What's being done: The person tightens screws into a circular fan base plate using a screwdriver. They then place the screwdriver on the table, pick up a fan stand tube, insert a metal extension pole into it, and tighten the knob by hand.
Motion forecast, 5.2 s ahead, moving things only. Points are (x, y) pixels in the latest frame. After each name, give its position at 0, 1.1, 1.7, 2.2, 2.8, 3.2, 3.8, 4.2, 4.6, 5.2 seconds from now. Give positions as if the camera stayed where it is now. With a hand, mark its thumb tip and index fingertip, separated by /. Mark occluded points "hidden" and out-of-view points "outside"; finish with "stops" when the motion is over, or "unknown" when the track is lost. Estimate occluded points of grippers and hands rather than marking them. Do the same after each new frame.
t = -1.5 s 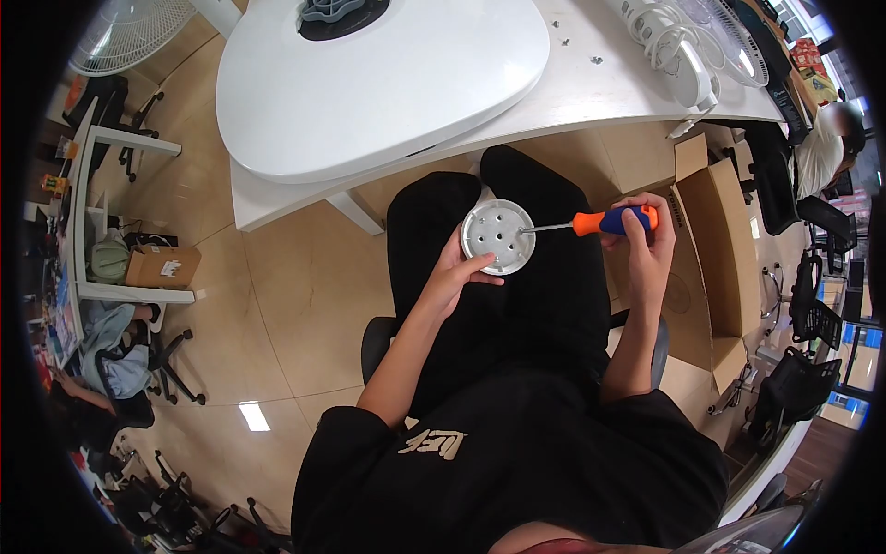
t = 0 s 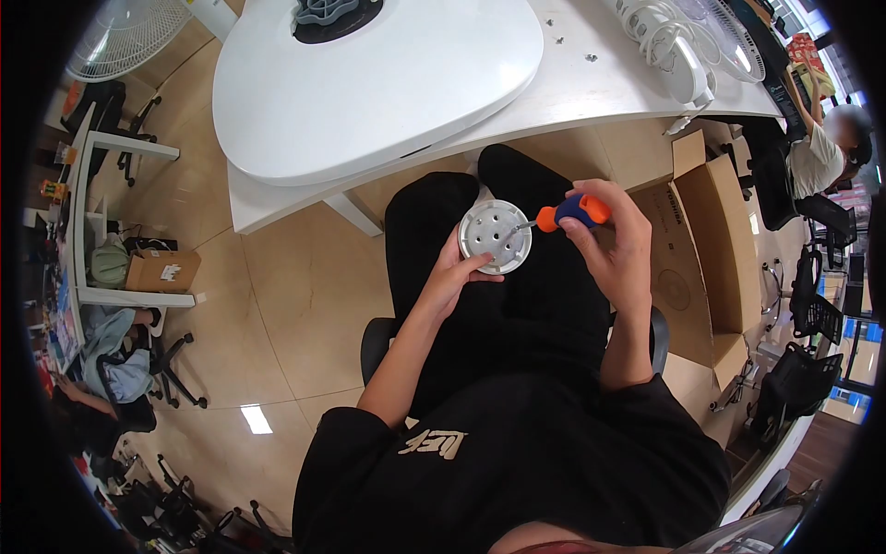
round white and metal fan base plate: (496, 237) (493, 239) (492, 239) (492, 241) (487, 241) (486, 242) (483, 246) stops
orange and blue screwdriver: (556, 216) (543, 215) (539, 217) (540, 218) (532, 219) (531, 218) (533, 224) (525, 230) stops
left hand: (492, 253)/(482, 215) (490, 255)/(481, 217) (487, 256)/(479, 217) (487, 257)/(480, 218) (483, 259)/(475, 220) (469, 243)/(473, 219) (463, 235)/(472, 221) (462, 231)/(467, 226) stops
right hand: (561, 220)/(576, 187) (559, 225)/(558, 188) (559, 221)/(558, 201) (562, 220)/(564, 201) (545, 218)/(552, 205) (550, 220)/(549, 205) (553, 226)/(555, 210) (548, 233)/(545, 217) (527, 237)/(537, 221) (541, 230)/(540, 217)

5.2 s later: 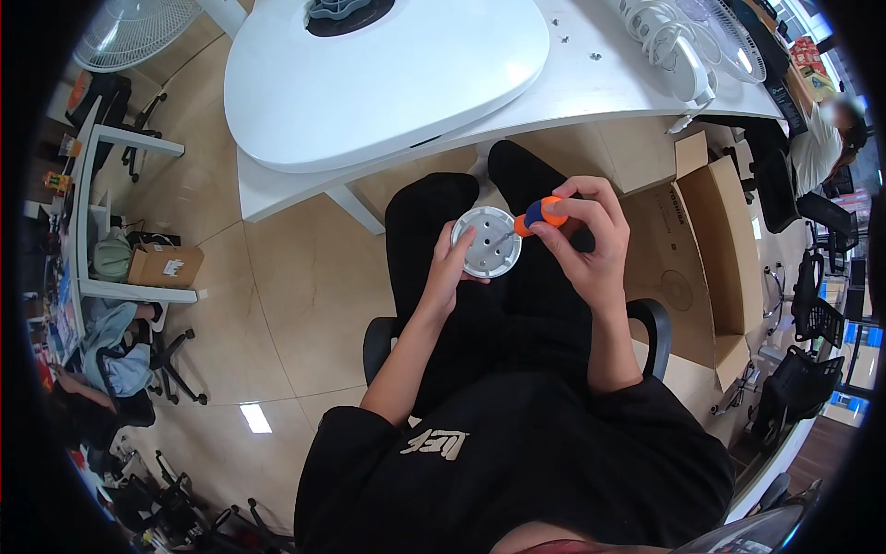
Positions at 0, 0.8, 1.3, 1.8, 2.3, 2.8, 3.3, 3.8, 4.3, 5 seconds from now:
left hand: (471, 227)/(476, 226) (470, 226)/(477, 225) (469, 226)/(475, 225) (469, 227)/(476, 225) (470, 226)/(475, 223) (470, 227)/(476, 223) (470, 226)/(474, 223) (480, 234)/(474, 223) (492, 253)/(475, 224) (493, 255)/(475, 226)
right hand: (549, 220)/(548, 206) (544, 223)/(551, 197) (533, 223)/(543, 196) (532, 224)/(537, 199) (536, 227)/(542, 202) (544, 224)/(546, 192) (541, 229)/(539, 191) (540, 222)/(541, 186) (535, 218)/(541, 192) (540, 215)/(543, 181)

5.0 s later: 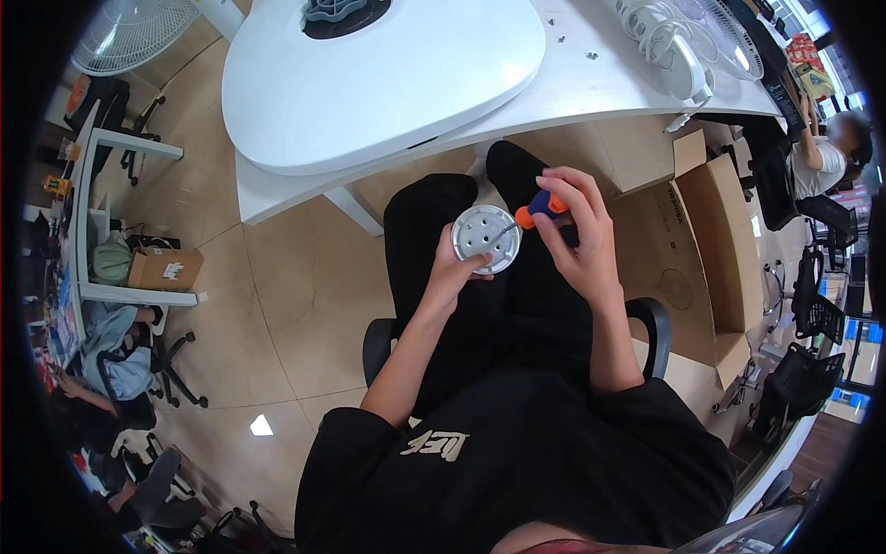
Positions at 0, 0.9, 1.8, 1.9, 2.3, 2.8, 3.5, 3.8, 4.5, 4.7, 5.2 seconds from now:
round white and metal fan base plate: (486, 240) (483, 235) (481, 233) (481, 234) (480, 234) (463, 241) (380, 315) (375, 327) (383, 317) (384, 318) (397, 302)
orange and blue screwdriver: (533, 212) (541, 225) (521, 234) (520, 234) (505, 241) (464, 265) (361, 374) (355, 381) (358, 364) (359, 365) (377, 344)
left hand: (491, 256)/(473, 226) (480, 242)/(468, 219) (482, 245)/(469, 220) (482, 245)/(469, 220) (481, 245)/(467, 217) (464, 255)/(450, 229) (389, 328)/(364, 307) (385, 341)/(361, 319) (394, 334)/(367, 308) (394, 334)/(368, 308) (406, 320)/(380, 290)
right hand: (537, 215)/(540, 181) (547, 227)/(561, 196) (522, 238)/(527, 205) (521, 239)/(526, 205) (517, 249)/(509, 209) (489, 272)/(460, 248) (380, 367)/(345, 365) (367, 373)/(337, 370) (371, 353)/(343, 347) (374, 353)/(344, 348) (395, 331)/(367, 326)

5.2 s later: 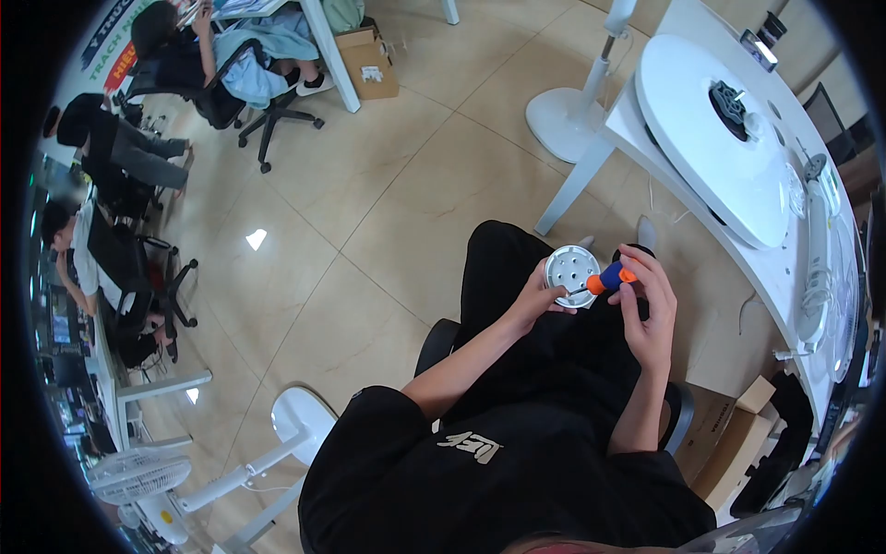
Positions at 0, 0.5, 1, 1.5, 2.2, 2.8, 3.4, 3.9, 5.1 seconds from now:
round white and metal fan base plate: (573, 277) (624, 289) (646, 299) (657, 307) (667, 314) (668, 316) (668, 316) (667, 316) hidden
orange and blue screwdriver: (604, 281) (661, 293) (684, 304) (702, 313) (709, 320) (717, 323) stops
left hand: (570, 293)/(566, 259) (616, 300)/(620, 270) (639, 306)/(646, 282) (649, 315)/(659, 290) (659, 317)/(669, 296) stops
right hand: (620, 286)/(621, 264) (666, 300)/(679, 286) (685, 313)/(703, 296) (699, 323)/(718, 309) (703, 326)/(726, 318) stops

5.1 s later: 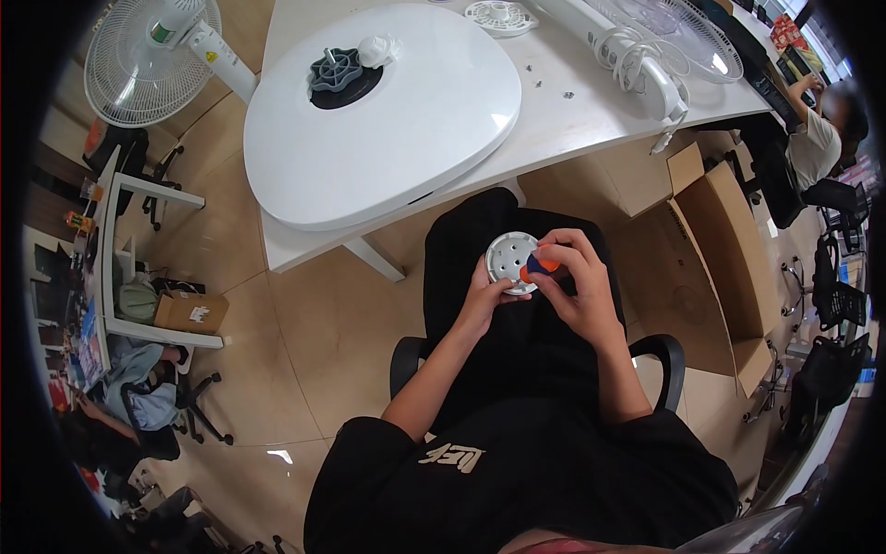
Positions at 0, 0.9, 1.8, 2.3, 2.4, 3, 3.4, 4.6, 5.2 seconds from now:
orange and blue screwdriver: (536, 266) (538, 262) (536, 264) (535, 265) (534, 265) (537, 269) (577, 241) (560, 240) (558, 240)
right hand: (535, 275)/(540, 249) (543, 274)/(546, 243) (540, 277)/(544, 246) (543, 278)/(540, 246) (544, 277)/(539, 247) (546, 276)/(543, 251) (581, 248)/(589, 216) (572, 252)/(567, 221) (568, 249)/(566, 216)

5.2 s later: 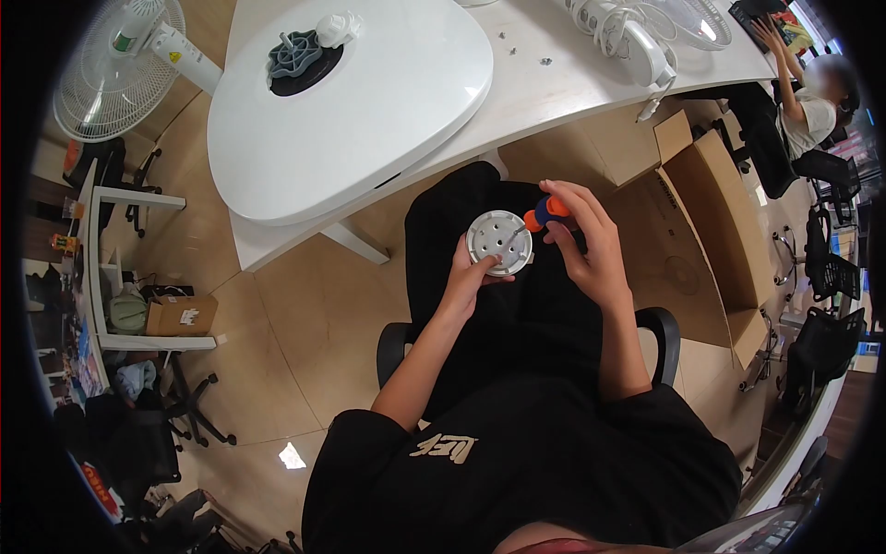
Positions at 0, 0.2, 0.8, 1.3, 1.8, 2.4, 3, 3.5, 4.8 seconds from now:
round white and metal fan base plate: (500, 242) (500, 244) (500, 244) (498, 246) (470, 261) (391, 334) (379, 374) (386, 357) (392, 345)
orange and blue screwdriver: (540, 216) (538, 219) (541, 218) (539, 217) (491, 241) (367, 345) (345, 395) (354, 369) (364, 356)
left hand: (500, 256)/(489, 229) (500, 257)/(489, 230) (500, 258)/(489, 230) (499, 260)/(487, 232) (473, 276)/(457, 248) (400, 346)/(377, 328) (388, 382)/(366, 369) (396, 366)/(373, 351) (400, 356)/(375, 338)
right hand: (552, 226)/(547, 190) (544, 227)/(545, 201) (546, 228)/(551, 192) (547, 223)/(546, 196) (504, 243)/(493, 224) (378, 337)/(356, 329) (346, 384)/(325, 382) (361, 358)/(338, 352) (369, 346)/(349, 336)

